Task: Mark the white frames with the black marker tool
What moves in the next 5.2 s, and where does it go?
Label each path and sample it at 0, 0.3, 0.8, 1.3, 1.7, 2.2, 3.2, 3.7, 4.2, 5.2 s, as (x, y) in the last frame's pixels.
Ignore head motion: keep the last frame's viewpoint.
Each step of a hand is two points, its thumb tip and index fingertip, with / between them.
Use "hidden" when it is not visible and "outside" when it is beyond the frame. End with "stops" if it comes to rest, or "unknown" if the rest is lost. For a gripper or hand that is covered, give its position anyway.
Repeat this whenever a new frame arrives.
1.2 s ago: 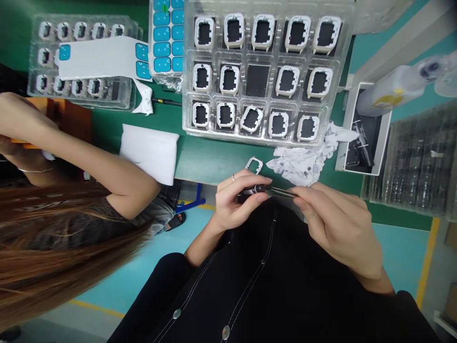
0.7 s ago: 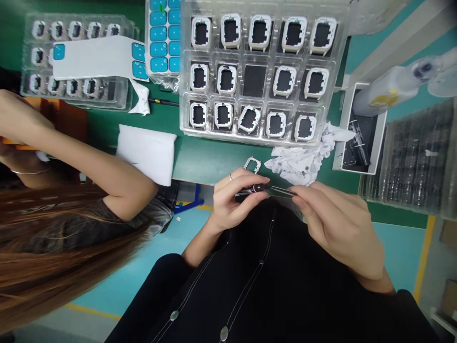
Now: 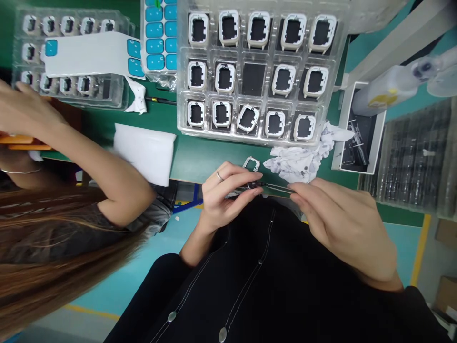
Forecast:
black marker: (243, 189) (243, 187) (244, 188) (255, 189) (252, 189) (252, 189) (255, 192) stops
metal tweezers: (284, 190) (285, 188) (287, 188) (288, 190) (290, 187) (293, 186) (292, 191) (293, 193) stops
left hand: (261, 189)/(261, 176) (262, 188)/(261, 175) (263, 190)/(267, 175) (263, 193)/(270, 179) (271, 195)/(277, 179) (266, 193)/(277, 180) (270, 198)/(283, 184) (274, 199)/(278, 185) (274, 199)/(278, 185) (279, 197)/(273, 185)
right hand: (294, 196)/(294, 193) (295, 196)/(295, 193) (296, 196)/(298, 192) (318, 191)/(318, 205) (302, 192)/(303, 193) (300, 193)/(300, 191) (300, 197)/(300, 198) (298, 198)/(298, 194) (296, 197)/(297, 196) (293, 201)/(295, 199)

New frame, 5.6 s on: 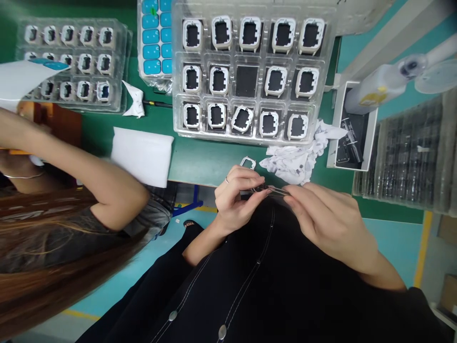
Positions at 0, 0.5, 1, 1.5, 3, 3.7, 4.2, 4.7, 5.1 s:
black marker: (248, 191) (249, 190) (246, 182) (249, 176) (310, 191) (293, 184) (294, 180) (294, 180) (295, 184)
metal tweezers: (282, 191) (280, 190) (341, 131) (324, 119) (322, 124) stops
white watch frame: (248, 165) (248, 165) (248, 165) (248, 165) (248, 160) (251, 160) (254, 159) stops
left hand: (272, 190)/(263, 184) (266, 183)/(262, 181) (260, 180)/(261, 170) (259, 175)/(262, 167) (246, 145)/(258, 148) (234, 141)/(248, 153) (238, 143)/(248, 159) (239, 144)/(248, 161) (245, 147)/(252, 165)
right hand: (286, 199)/(287, 195) (284, 196)/(284, 194) (345, 143)/(340, 137) (335, 127)/(338, 120) (284, 191)/(277, 177) (272, 174)/(280, 173) (268, 170)/(276, 161) (270, 167)/(276, 170) (270, 168)/(263, 168)

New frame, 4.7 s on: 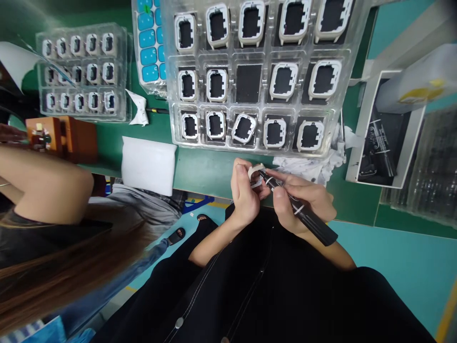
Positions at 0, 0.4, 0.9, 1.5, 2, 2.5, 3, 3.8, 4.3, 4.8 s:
black marker: (301, 209) (303, 209) (303, 214) (305, 212) (306, 210) (307, 212) (305, 213) (302, 212) (299, 212) (325, 206)
left hand: (238, 161)/(251, 175) (245, 164)/(255, 179) (247, 164)/(254, 180) (250, 167)/(255, 182) (246, 165)/(254, 181) (246, 166)/(255, 182) (246, 167)/(256, 182) (239, 165)/(253, 181) (240, 164)/(253, 181) (237, 158)/(253, 185)
right hand: (274, 188)/(279, 195) (274, 187)/(266, 187) (274, 188)/(270, 191) (273, 190)/(279, 197) (275, 187)/(268, 189) (278, 189)/(282, 196) (275, 191)/(264, 193) (273, 191)/(263, 194) (268, 190)/(268, 197) (293, 188)/(304, 194)

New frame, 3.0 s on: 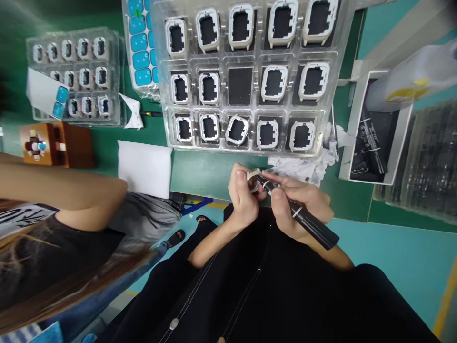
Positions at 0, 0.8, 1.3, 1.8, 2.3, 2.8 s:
black marker: (298, 212) (295, 210) (292, 211) (315, 205) hidden hidden
white watch frame: (254, 179) (251, 178) (251, 178) (249, 183) (250, 200) (240, 205)
left hand: (240, 168)/(251, 182) (233, 166)/(249, 181) (234, 166)/(248, 181) (231, 160)/(248, 185) (236, 179)/(248, 202) (202, 191)/(238, 207)
right hand: (270, 190)/(259, 193) (267, 191)/(257, 194) (262, 190)/(262, 197) (285, 188)/(295, 193) unknown

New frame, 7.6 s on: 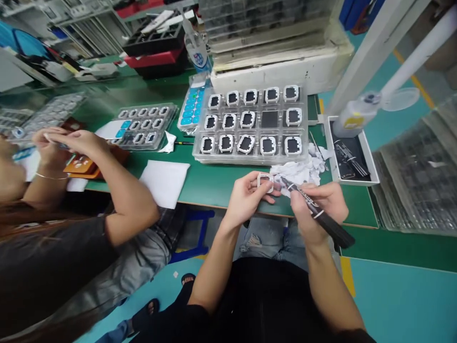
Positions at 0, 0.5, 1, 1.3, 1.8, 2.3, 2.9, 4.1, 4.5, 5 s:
black marker: (316, 212) (303, 207) (302, 207) (301, 206) (301, 206) (298, 211) stops
left hand: (279, 181)/(274, 182) (271, 182)/(272, 180) (271, 185)/(272, 181) (271, 186)/(272, 180) (271, 186)/(272, 181) (270, 185)/(271, 183) (270, 183)/(271, 184) (270, 185)/(271, 185) stops
right hand: (291, 191)/(302, 192) (276, 191)/(281, 190) (276, 190)/(279, 187) (276, 190)/(279, 186) (276, 190)/(280, 187) (274, 192)/(273, 192) (274, 192)/(273, 191) (277, 189)/(275, 189) (278, 189)/(277, 189) (275, 191)/(272, 193)

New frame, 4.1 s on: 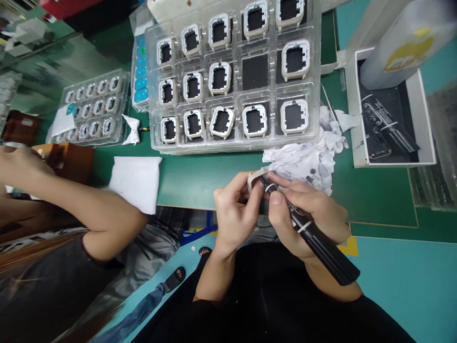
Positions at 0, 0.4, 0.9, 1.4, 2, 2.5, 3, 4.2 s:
black marker: (309, 232) (309, 231) (309, 230) (314, 230) (326, 228) (313, 226) (312, 226) (312, 233)
left hand: (265, 182)/(267, 179) (264, 183)/(266, 180) (264, 184)/(267, 183) (268, 182)/(268, 182) (267, 176)/(264, 180) (265, 183)/(267, 177) (265, 183)/(267, 177) (267, 186)/(267, 190)
right hand: (273, 191)/(269, 196) (274, 192)/(272, 196) (271, 193)/(266, 198) (272, 194)/(278, 196) (278, 195)/(287, 190) (252, 202)/(261, 196) (269, 192)/(271, 192) (271, 195)/(271, 192)

